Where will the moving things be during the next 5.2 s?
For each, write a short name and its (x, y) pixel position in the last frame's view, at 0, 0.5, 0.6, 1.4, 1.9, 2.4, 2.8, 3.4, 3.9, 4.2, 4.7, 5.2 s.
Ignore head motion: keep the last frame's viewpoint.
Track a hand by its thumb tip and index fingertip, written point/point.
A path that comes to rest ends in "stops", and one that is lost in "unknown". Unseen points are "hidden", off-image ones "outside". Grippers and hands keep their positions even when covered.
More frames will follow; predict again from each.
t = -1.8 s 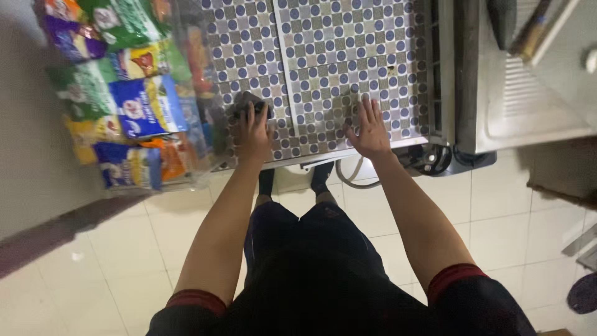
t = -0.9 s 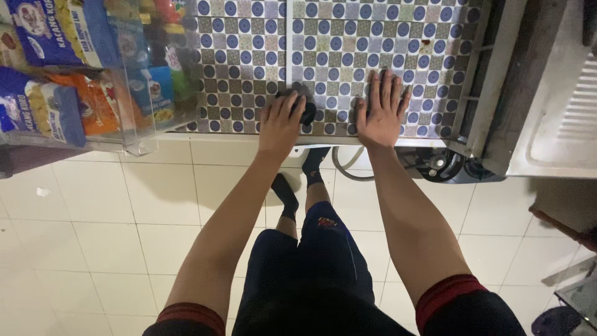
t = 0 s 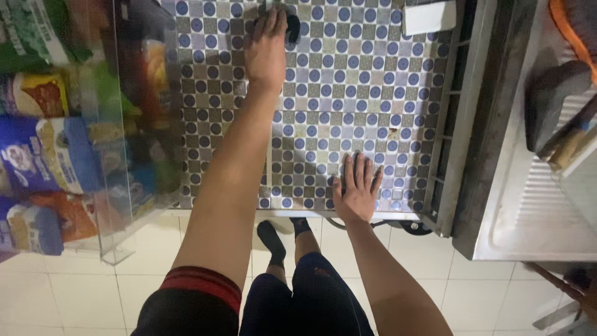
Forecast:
dark cleaning cloth: (278, 25) (284, 9) (283, 20) (284, 171) (298, 191) (302, 113) (303, 34) (305, 27) (301, 130) (301, 178) (314, 179) (319, 47)
left hand: (275, 36)/(279, 11) (276, 22)/outside (277, 33)/(286, 3) (284, 188)/(289, 169) (298, 204)/(306, 188) (304, 129)/(307, 105) (300, 47)/(307, 16) (301, 39)/(308, 10) (300, 145)/(306, 120) (302, 196)/(308, 175) (312, 192)/(322, 174) (314, 62)/(324, 34)

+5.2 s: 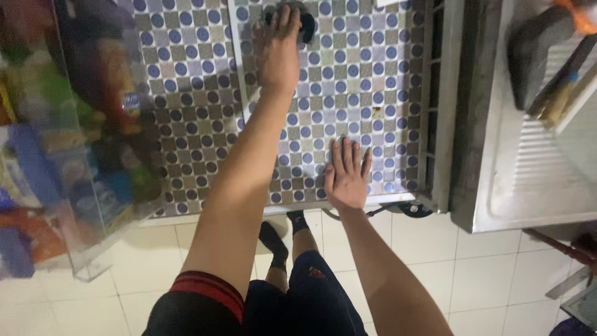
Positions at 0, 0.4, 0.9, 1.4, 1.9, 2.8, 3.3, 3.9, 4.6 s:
dark cleaning cloth: (290, 22) outside (287, 96) (306, 184) (313, 76) (311, 29) (314, 165) (328, 175) (325, 36)
left hand: (287, 40)/(292, 7) outside (284, 113)/(292, 88) (309, 192)/(315, 177) (308, 91)/(317, 63) (305, 47)/(316, 16) (314, 184)/(321, 162) (329, 187)/(337, 169) (322, 54)/(331, 24)
right hand: (332, 167)/(337, 141) (333, 164)/(338, 140) (334, 169)/(338, 145) (337, 174)/(347, 151) (335, 177)/(344, 148) (336, 175)/(343, 147) (335, 180)/(343, 154) (358, 173)/(356, 148) (360, 174)/(356, 146)

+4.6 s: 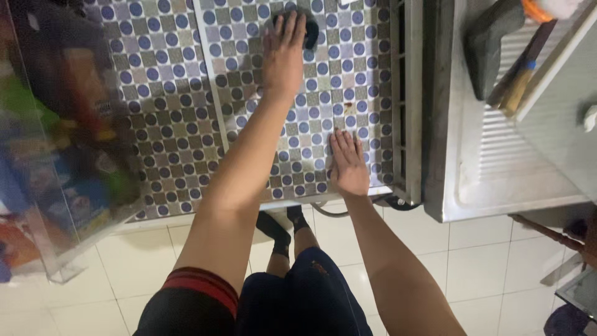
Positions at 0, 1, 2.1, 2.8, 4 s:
dark cleaning cloth: (296, 28) (296, 80) (319, 170) (312, 17) (319, 88)
left hand: (295, 46)/(300, 16) (293, 95)/(302, 66) (316, 184)/(328, 163) (309, 40)/(315, 3) (317, 103)/(324, 78)
right hand: (340, 163)/(334, 135) (338, 160)/(333, 135) (347, 160)/(346, 140) stops

